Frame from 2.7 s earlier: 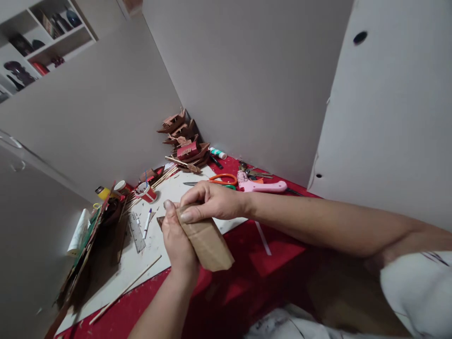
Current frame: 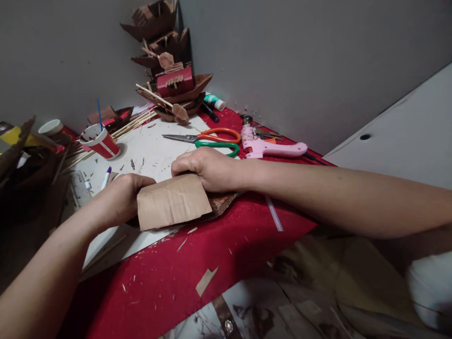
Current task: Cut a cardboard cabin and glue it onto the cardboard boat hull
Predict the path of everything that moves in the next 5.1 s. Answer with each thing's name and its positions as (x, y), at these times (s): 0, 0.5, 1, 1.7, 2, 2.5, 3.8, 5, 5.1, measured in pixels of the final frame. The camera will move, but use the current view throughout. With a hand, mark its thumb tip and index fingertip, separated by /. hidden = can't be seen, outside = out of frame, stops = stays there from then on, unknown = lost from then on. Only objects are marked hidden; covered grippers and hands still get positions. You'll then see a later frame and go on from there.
brown cardboard piece with barcode: (174, 202) (180, 217) (174, 211) (176, 213) (176, 217) (177, 221) (152, 198) (151, 205) (149, 207)
brown cardboard boat hull: (194, 214) (183, 214) (137, 263) (152, 238) (141, 236) (147, 227) (161, 200) hidden hidden
left hand: (152, 205)/(156, 207) (163, 215)/(160, 224) (153, 217)/(168, 223) (149, 224)/(161, 226) (149, 224)/(157, 225) (152, 224)/(161, 223) (140, 208)/(146, 207) (130, 206)/(151, 187) (138, 211)/(161, 197)
right hand: (184, 182)/(182, 186) (204, 178)/(195, 170) (197, 213)/(173, 191) (208, 229)/(204, 213) (195, 231)/(172, 190) (197, 226)/(176, 207) (209, 150)/(198, 140) (169, 225)/(145, 152) (165, 220)/(141, 146)

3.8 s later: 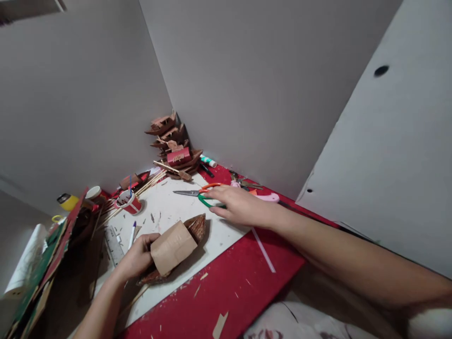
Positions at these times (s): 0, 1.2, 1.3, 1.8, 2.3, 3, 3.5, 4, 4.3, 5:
brown cardboard piece with barcode: (173, 248) (175, 255) (175, 256) (171, 263) (176, 267) (173, 284) (191, 279) (186, 278) (184, 284) (194, 296)
brown cardboard boat hull: (181, 250) hidden hidden hidden (174, 240) stops
left hand: (164, 257)/(169, 257) (161, 256)/(173, 240) (167, 260)/(181, 248) (169, 267)/(176, 258) (182, 266)/(191, 259) (155, 260)/(167, 262) (171, 268)/(180, 274) (165, 258)/(173, 265) (163, 247)/(172, 258) (169, 265)/(176, 269)
right hand: (209, 209)/(202, 200) (188, 267)/(171, 220) (186, 263)/(169, 218) (182, 258)/(163, 222) (180, 256)/(167, 243) (206, 287)/(174, 232) (180, 253)/(191, 261) (185, 251)/(197, 259) (183, 253)/(182, 253) (190, 256)/(180, 255)

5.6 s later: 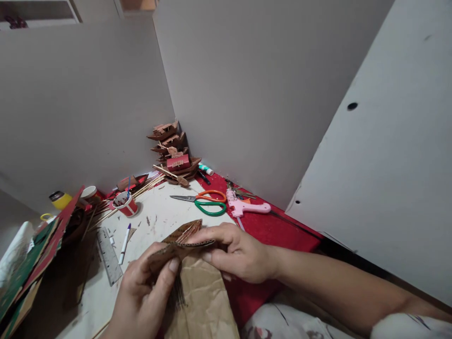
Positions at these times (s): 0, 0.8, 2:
brown cardboard piece with barcode: (198, 294) (199, 288) (207, 289)
left hand: (177, 265)/(185, 259) (170, 265)/(179, 248) (183, 281)/(186, 255)
right hand: (201, 258)/(183, 254) (209, 252)/(188, 248) (204, 278)/(200, 270)

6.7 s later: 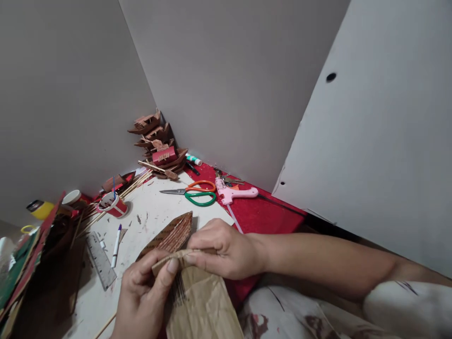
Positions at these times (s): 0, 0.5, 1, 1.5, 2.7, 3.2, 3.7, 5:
brown cardboard piece with barcode: (198, 299) (150, 257) (126, 268) (134, 285) (174, 312) (186, 318) (187, 315) (141, 254)
scissors with orange and green handles: (189, 192) (183, 198) (188, 196) (185, 179) (190, 264) (204, 271) (199, 267) (196, 214)
left hand: (179, 260)/(180, 271) (132, 237)/(137, 236) (106, 240)/(114, 236) (124, 248)/(127, 257) (160, 267)/(165, 285) (172, 285)/(173, 307) unknown
right hand: (190, 259)/(205, 266) (182, 205)/(181, 200) (196, 201)/(196, 194) (181, 201)/(181, 194) (173, 278)/(182, 261) (187, 289)/(194, 270) (185, 284)/(191, 267) (165, 249)/(182, 231)

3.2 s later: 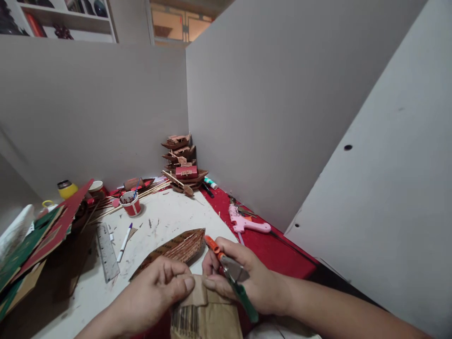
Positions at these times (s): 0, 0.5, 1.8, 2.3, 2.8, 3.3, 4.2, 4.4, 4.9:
brown cardboard piece with barcode: (205, 313) (204, 312) (174, 242) (174, 235) (187, 244) (183, 233) (181, 204) (181, 209) (178, 207)
scissors with orange and green handles: (230, 271) (226, 267) (234, 219) (217, 232) (234, 220) (228, 212) (249, 206) (254, 207) (257, 217)
right hand: (207, 288)/(214, 273) (205, 283)/(211, 270) (199, 242)/(210, 234) (192, 239)/(205, 235) (210, 224)/(220, 227) (205, 217)/(218, 223) (214, 208)/(224, 213) (217, 207)/(227, 212) (214, 212)/(227, 214)

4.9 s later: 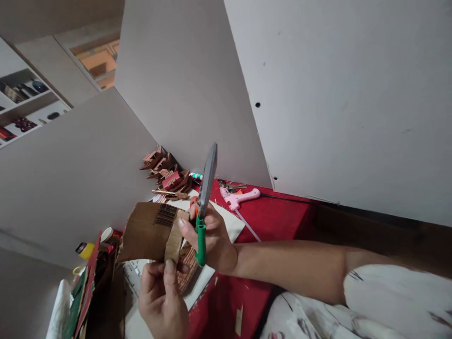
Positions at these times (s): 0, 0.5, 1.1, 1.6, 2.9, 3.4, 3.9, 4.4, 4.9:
brown cardboard piece with barcode: (153, 233) (153, 232) (154, 234) (163, 231) (112, 278) (107, 292) (101, 308) (102, 307) (99, 313)
scissors with orange and green handles: (202, 213) (201, 215) (199, 219) (192, 208) (200, 256) (197, 272) (192, 274) (196, 276) (198, 282)
left hand: (169, 261)/(173, 274) (173, 263)/(170, 268) (177, 257)/(166, 269) (170, 255)/(170, 268) (135, 261)/(131, 259) unknown
right hand: (181, 221)/(191, 218) (182, 223)/(191, 222) (180, 228)/(187, 221) (182, 216)/(191, 211) (195, 284)/(203, 261) (190, 310)/(204, 277) (187, 320)/(199, 273) (191, 318)/(204, 277) (192, 315)/(208, 284)

